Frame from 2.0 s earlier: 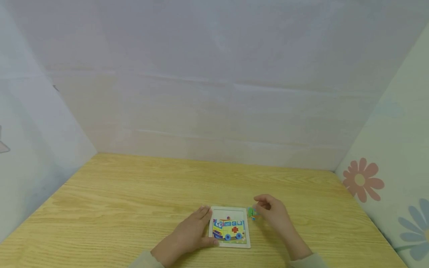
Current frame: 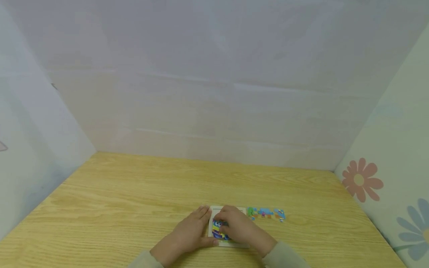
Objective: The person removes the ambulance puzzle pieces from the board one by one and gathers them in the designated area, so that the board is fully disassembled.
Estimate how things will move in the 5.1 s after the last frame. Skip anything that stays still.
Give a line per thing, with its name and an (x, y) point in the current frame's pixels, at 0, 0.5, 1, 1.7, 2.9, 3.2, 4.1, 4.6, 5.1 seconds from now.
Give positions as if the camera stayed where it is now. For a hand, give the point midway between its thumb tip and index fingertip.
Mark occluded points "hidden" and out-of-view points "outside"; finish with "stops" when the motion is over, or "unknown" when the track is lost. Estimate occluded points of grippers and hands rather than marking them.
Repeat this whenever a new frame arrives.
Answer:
puzzle piece with ambulance windshield eyes: (217, 224) (217, 224) (217, 224) (216, 223) (216, 222) (218, 221) (226, 215) (237, 213) (244, 217)
right hand: (211, 226) (211, 226) (211, 225) (212, 228) (209, 222) (211, 219) (221, 211) (232, 211) (241, 214)

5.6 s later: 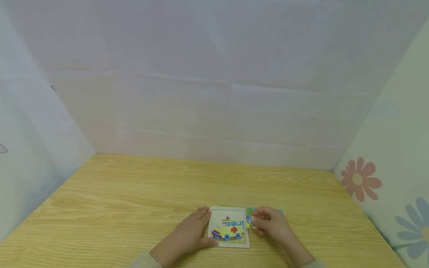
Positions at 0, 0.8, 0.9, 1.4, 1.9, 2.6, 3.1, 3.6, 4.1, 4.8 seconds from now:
right hand: (245, 218) (247, 222) (247, 223) (247, 224) (248, 224) (245, 216) (231, 216) (223, 220) (222, 224) (221, 227)

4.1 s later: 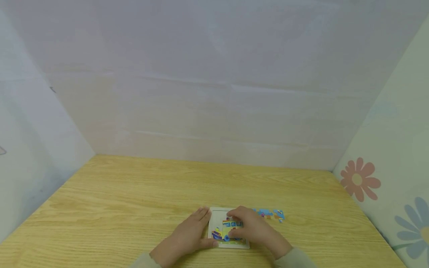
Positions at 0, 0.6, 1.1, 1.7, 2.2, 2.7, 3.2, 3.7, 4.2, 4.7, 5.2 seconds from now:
puzzle piece with siren and window: (228, 224) (228, 224) (228, 224) (228, 224) (228, 224) (228, 223) (228, 223) (229, 221) (235, 215) (244, 214) (255, 217)
right hand: (221, 225) (221, 228) (221, 228) (221, 229) (221, 229) (221, 228) (221, 227) (222, 221) (229, 210) (239, 208) (251, 209)

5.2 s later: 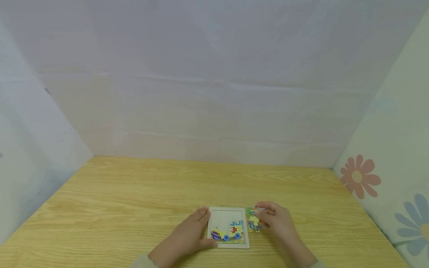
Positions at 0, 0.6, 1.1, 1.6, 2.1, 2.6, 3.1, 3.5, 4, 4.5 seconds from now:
puzzle piece with siren and window: (255, 217) (267, 223) stops
right hand: (250, 209) (262, 219) (264, 223) (263, 224) (263, 224) (263, 224) (257, 210) (246, 207) (233, 219) (230, 223)

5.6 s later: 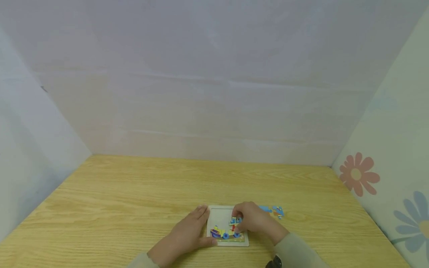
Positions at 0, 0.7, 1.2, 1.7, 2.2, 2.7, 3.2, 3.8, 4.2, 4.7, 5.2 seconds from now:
puzzle piece with windows and red cross: (235, 223) (235, 223) (237, 224) (243, 221) (253, 224) (268, 226) (282, 225) stops
right hand: (228, 227) (232, 228) (233, 227) (237, 227) (252, 230) (267, 232) (275, 227) (278, 224) stops

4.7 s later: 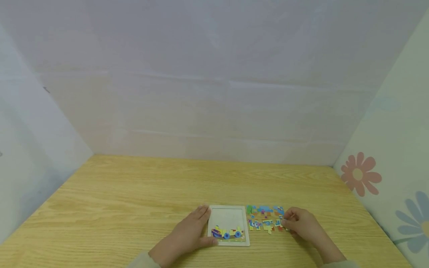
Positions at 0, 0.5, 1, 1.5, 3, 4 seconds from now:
right hand: (276, 222) (277, 222) (276, 216) (265, 212) (216, 229) (212, 234)

